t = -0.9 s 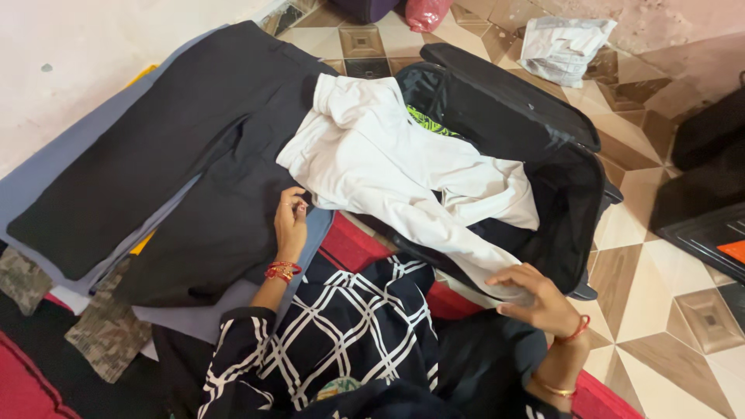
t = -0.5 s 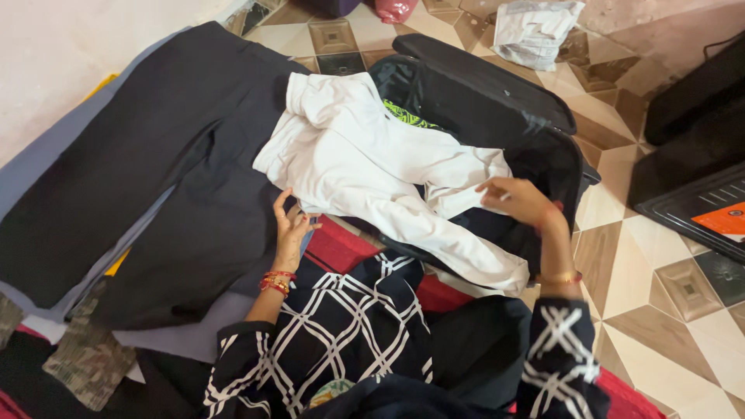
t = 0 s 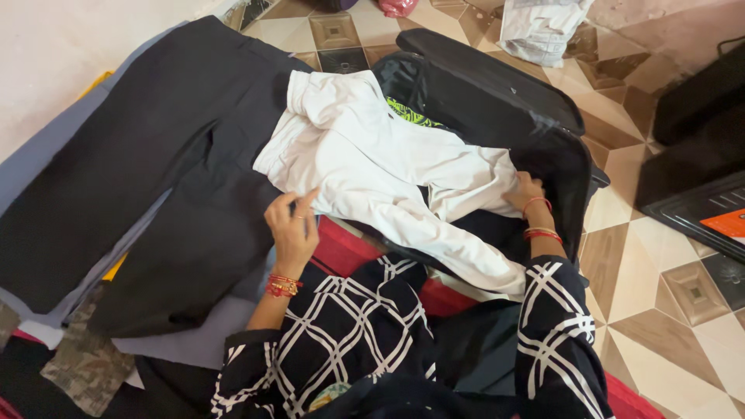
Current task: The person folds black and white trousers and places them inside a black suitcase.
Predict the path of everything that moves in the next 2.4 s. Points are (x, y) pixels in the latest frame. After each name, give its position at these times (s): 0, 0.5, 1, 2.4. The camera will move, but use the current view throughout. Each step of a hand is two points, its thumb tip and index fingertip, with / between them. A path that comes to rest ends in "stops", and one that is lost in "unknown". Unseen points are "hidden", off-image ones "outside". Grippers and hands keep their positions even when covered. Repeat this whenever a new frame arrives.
white trousers: (378, 163) (379, 165) (377, 166) (361, 164)
left hand: (312, 210)/(316, 189) (350, 230)/(359, 195) stops
right hand: (499, 195)/(514, 168) (493, 192)/(512, 170) (533, 189)/(535, 192) (374, 128)/(384, 113)

